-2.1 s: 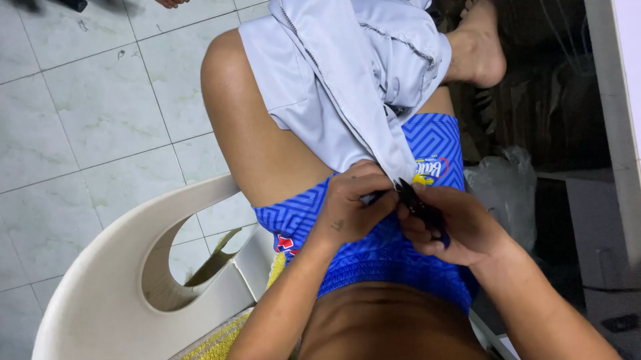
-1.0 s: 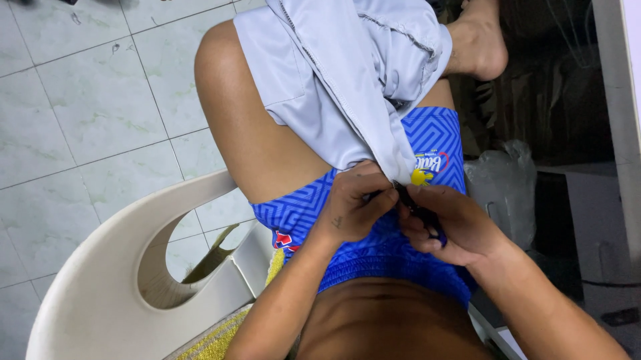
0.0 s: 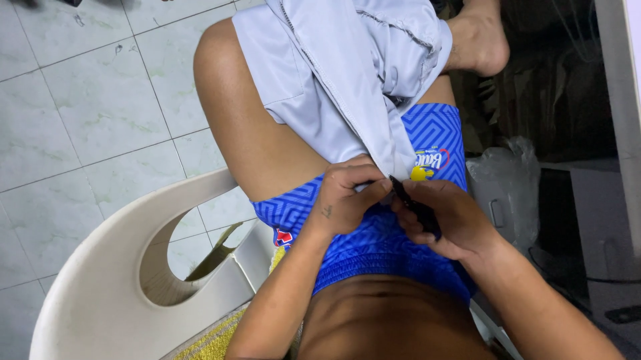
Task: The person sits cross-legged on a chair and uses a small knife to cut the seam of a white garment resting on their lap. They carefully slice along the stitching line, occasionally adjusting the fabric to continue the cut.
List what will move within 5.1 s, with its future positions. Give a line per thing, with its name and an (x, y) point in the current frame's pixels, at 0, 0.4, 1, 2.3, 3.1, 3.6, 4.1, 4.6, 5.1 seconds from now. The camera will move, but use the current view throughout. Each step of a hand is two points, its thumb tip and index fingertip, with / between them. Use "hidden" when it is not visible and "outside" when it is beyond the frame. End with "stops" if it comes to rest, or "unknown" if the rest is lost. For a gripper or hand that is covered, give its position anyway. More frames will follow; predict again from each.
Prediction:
thread snips with blue handle: (414, 206) (411, 205) (411, 207) (413, 202) (405, 191) (405, 191) (403, 192) (403, 189) (410, 193)
right hand: (409, 181)/(402, 203) (404, 184)/(397, 209) (405, 185)/(398, 204) (413, 173)/(394, 202) (415, 187)/(406, 189) (415, 185)/(402, 190) (412, 187)/(403, 189) (410, 182)/(399, 187) (420, 189)/(408, 189)

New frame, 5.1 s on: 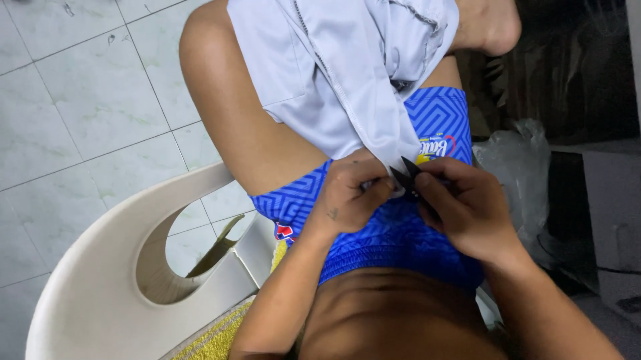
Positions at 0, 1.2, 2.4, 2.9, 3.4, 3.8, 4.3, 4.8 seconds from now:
thread snips with blue handle: (412, 182) (412, 173) (419, 167) (414, 161) (418, 172) (415, 169) (415, 168) (415, 160)
left hand: (393, 178)/(397, 183) (396, 190)/(399, 198) (398, 168)/(399, 159) (411, 182)/(412, 186) (404, 173)/(404, 175) (408, 180)/(404, 182) (410, 186)/(403, 189) (405, 171)/(404, 172)
right hand: (422, 178)/(410, 179) (420, 165)/(414, 176) (428, 160)/(415, 168) (427, 152)/(415, 157) (428, 165)/(416, 170) (425, 163)/(411, 168) (426, 159)/(417, 159) (425, 155)/(413, 157)

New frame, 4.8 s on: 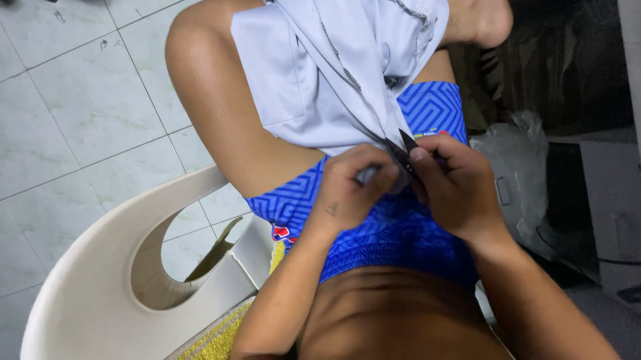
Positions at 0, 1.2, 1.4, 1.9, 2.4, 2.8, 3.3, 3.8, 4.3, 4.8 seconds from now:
thread snips with blue handle: (409, 157) (404, 166) (402, 169) (402, 166) (403, 167) (403, 167) (402, 166) (402, 164) (402, 165) (401, 152)
left hand: (398, 169)/(397, 170) (385, 162)/(387, 160) (384, 163)/(387, 163) (384, 161)/(385, 162) (379, 157)/(385, 163) (381, 156)/(385, 161) (381, 157)/(385, 159) (381, 159)/(384, 165) (380, 159)/(385, 164) (391, 165)/(394, 172)
right hand: (418, 151)/(406, 154) (406, 172)/(397, 171) (404, 176)/(396, 175) (404, 171)/(396, 174) (408, 174)/(399, 176) (407, 174)/(396, 175) (407, 173)/(398, 174) (406, 171)/(397, 173) (406, 171)/(399, 175) (400, 156)/(395, 158)

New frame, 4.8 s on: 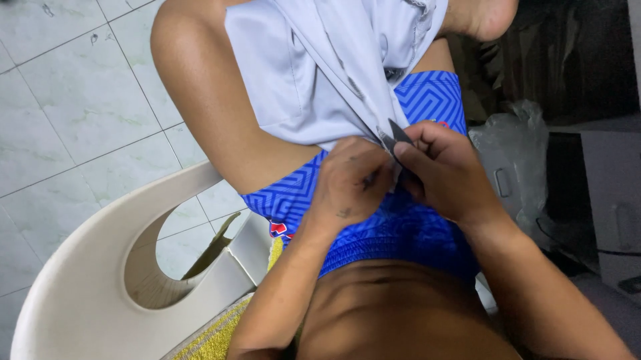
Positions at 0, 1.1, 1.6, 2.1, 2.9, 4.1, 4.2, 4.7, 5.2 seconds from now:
thread snips with blue handle: (400, 146) (400, 154) (406, 138) (411, 165) (407, 170) (403, 158) (404, 153) (402, 157) (411, 173)
left hand: (389, 160)/(392, 167) (383, 150)/(386, 145) (380, 157)/(379, 158) (380, 154)/(379, 150) (380, 157)/(383, 148) (383, 160)/(390, 158) (388, 166)/(396, 164) (389, 158)/(388, 153) (384, 155)/(385, 154)
right hand: (398, 151)/(393, 153) (404, 159)/(394, 163) (388, 152)/(394, 153) (404, 171)/(400, 173) (404, 177)/(395, 183) (398, 157)/(397, 170) (396, 151)/(397, 166) (399, 163)/(389, 167) (402, 161)/(395, 171)

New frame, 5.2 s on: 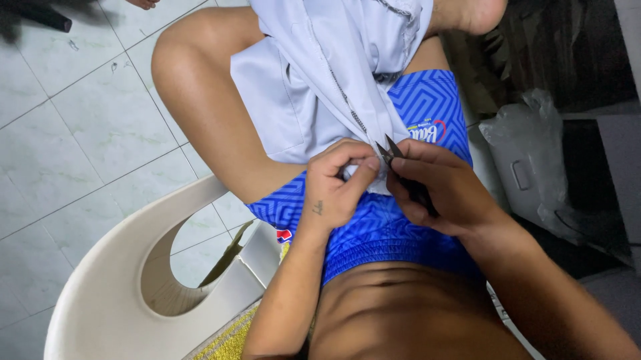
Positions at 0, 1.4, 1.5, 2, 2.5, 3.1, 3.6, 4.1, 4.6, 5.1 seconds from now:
thread snips with blue handle: (406, 175) (394, 172) (395, 171) (395, 171) (390, 156) (388, 155) (384, 167) (384, 141) (372, 86) (355, 67)
left hand: (377, 159)/(378, 158) (370, 157)/(374, 153) (370, 158)/(373, 153) (373, 158)/(375, 158) (382, 163)/(381, 170) (362, 155)/(363, 152) (366, 163)/(366, 168) (386, 180)/(380, 185) (342, 116)/(342, 134) (315, 108)/(325, 113)
right hand: (397, 164)/(390, 174) (388, 166)/(380, 176) (388, 166)/(380, 175) (389, 165)/(383, 175) (387, 152)/(380, 156) (380, 155)/(374, 159) (373, 158)/(365, 159) (383, 139)/(376, 139) (352, 99)/(369, 107) (333, 86)/(347, 87)

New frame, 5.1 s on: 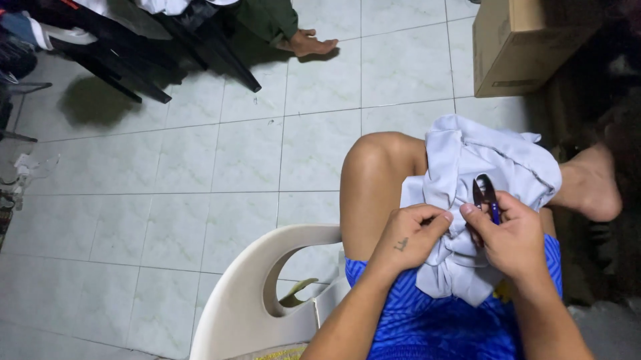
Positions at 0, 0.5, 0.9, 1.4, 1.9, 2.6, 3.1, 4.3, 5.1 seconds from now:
thread snips with blue handle: (487, 203) (486, 217) (501, 232) (481, 261) (482, 261) (480, 277) (476, 274) (482, 256) (517, 261)
left hand: (450, 216)/(452, 223) (457, 234)/(449, 232) (460, 246)/(456, 230) (460, 251)/(461, 234) (465, 255)/(467, 236) (467, 249)/(471, 246) (458, 250)/(462, 250) (470, 254)/(458, 255) (485, 268)/(463, 262)
right hand: (464, 207)/(474, 213) (461, 219)/(475, 230) (496, 231)/(497, 228) (476, 265)/(469, 263) (477, 263)/(470, 262) (478, 259)/(474, 265) (473, 258)/(469, 276) (477, 251)/(477, 245) (546, 242)/(513, 243)

